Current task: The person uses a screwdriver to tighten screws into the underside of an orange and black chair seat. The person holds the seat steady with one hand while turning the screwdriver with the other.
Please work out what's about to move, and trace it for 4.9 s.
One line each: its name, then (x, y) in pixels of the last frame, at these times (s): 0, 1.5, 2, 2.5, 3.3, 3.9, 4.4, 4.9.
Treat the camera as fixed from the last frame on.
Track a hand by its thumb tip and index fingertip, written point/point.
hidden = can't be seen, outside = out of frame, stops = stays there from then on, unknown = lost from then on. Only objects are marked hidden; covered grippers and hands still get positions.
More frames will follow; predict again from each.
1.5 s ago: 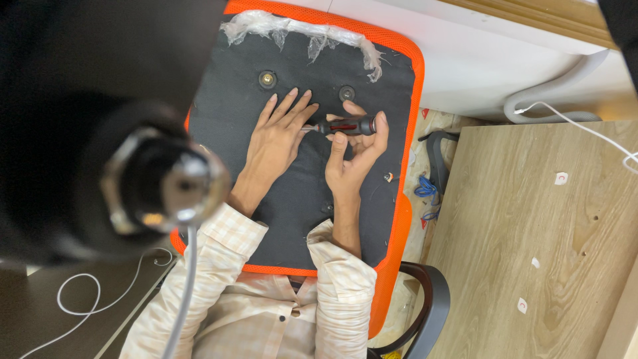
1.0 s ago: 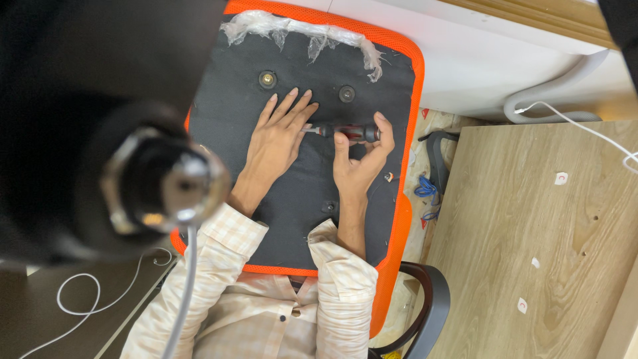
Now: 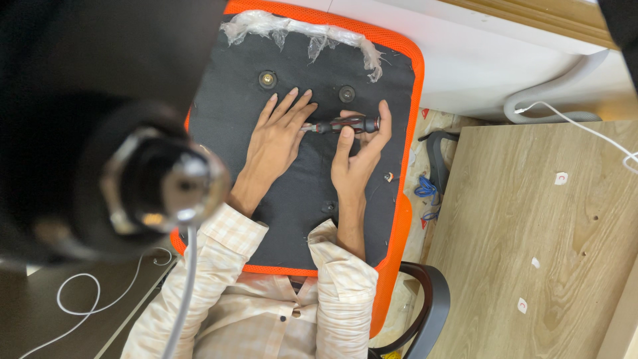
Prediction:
left hand: (304, 129)/(313, 104) (305, 129)/(313, 106) (304, 128)/(312, 107) (304, 128)/(311, 107) (305, 124)/(297, 90) (307, 125)/(297, 90) (306, 124)/(298, 90) (311, 131)/(312, 100)
right hand: (347, 128)/(382, 104) (339, 132)/(375, 107) (333, 132)/(374, 108) (335, 134)/(371, 108) (349, 133)/(385, 109) (338, 135)/(383, 112) stops

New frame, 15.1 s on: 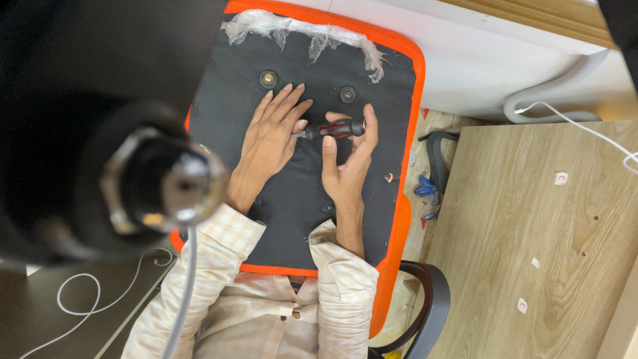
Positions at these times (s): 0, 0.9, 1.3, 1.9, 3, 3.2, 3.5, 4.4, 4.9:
black and red screwdriver: (333, 130) (334, 129) (332, 129) (335, 132) (333, 130) (333, 132) (332, 131) (355, 151) (371, 144)
left hand: (302, 124)/(308, 101) (302, 124)/(309, 102) (302, 126)/(308, 102) (303, 124)/(309, 102) (299, 128)/(309, 102) (301, 125)/(309, 102) (300, 125)/(309, 101) (315, 133)/(312, 102) (317, 136)/(319, 106)
right hand: (327, 136)/(366, 110) (327, 137)/(369, 109) (330, 136)/(364, 107) (330, 135)/(369, 108) (331, 135)/(366, 106) (327, 135)/(363, 107) (327, 133)/(363, 107) (350, 155)/(394, 155) (367, 149)/(409, 140)

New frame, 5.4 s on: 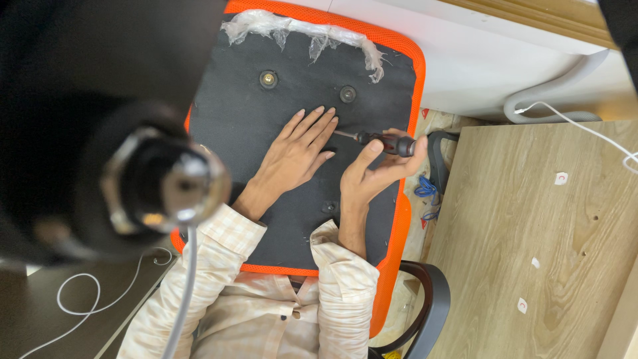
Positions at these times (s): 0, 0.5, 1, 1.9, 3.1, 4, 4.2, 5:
left hand: (331, 156)/(334, 119) (331, 159)/(339, 134) (332, 157)/(337, 132) (329, 154)/(335, 117) (320, 149)/(336, 120) (324, 150)/(335, 120) (328, 153)/(336, 119) (330, 155)/(336, 119)
right hand: (377, 143)/(424, 139) (384, 142)/(430, 135) (373, 141)/(418, 138) (368, 143)/(408, 135) (379, 147)/(421, 135) stops

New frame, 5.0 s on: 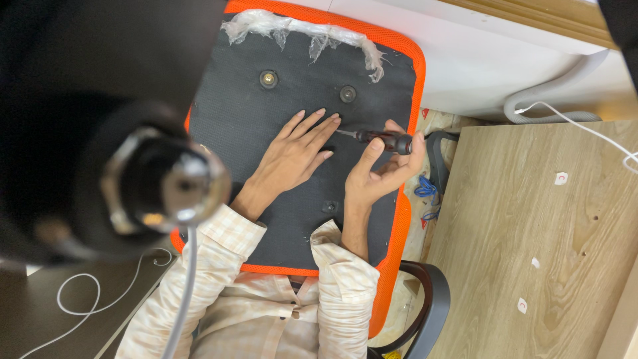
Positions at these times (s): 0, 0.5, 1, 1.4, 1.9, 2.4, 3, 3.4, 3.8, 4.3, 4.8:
black and red screwdriver: (380, 140) (381, 141) (381, 138) (385, 139) (387, 141) (391, 142) (384, 147) (375, 149) (379, 146) (372, 151) (378, 156)
right hand: (379, 142)/(421, 135) (382, 146)/(424, 134) (381, 146)/(422, 134) (387, 147)/(428, 136) (387, 144)/(430, 140) (391, 146)/(437, 145) (385, 151)/(427, 144) (374, 149)/(415, 149) (376, 151)/(418, 148) (370, 155)/(407, 153) (381, 156)/(423, 155)

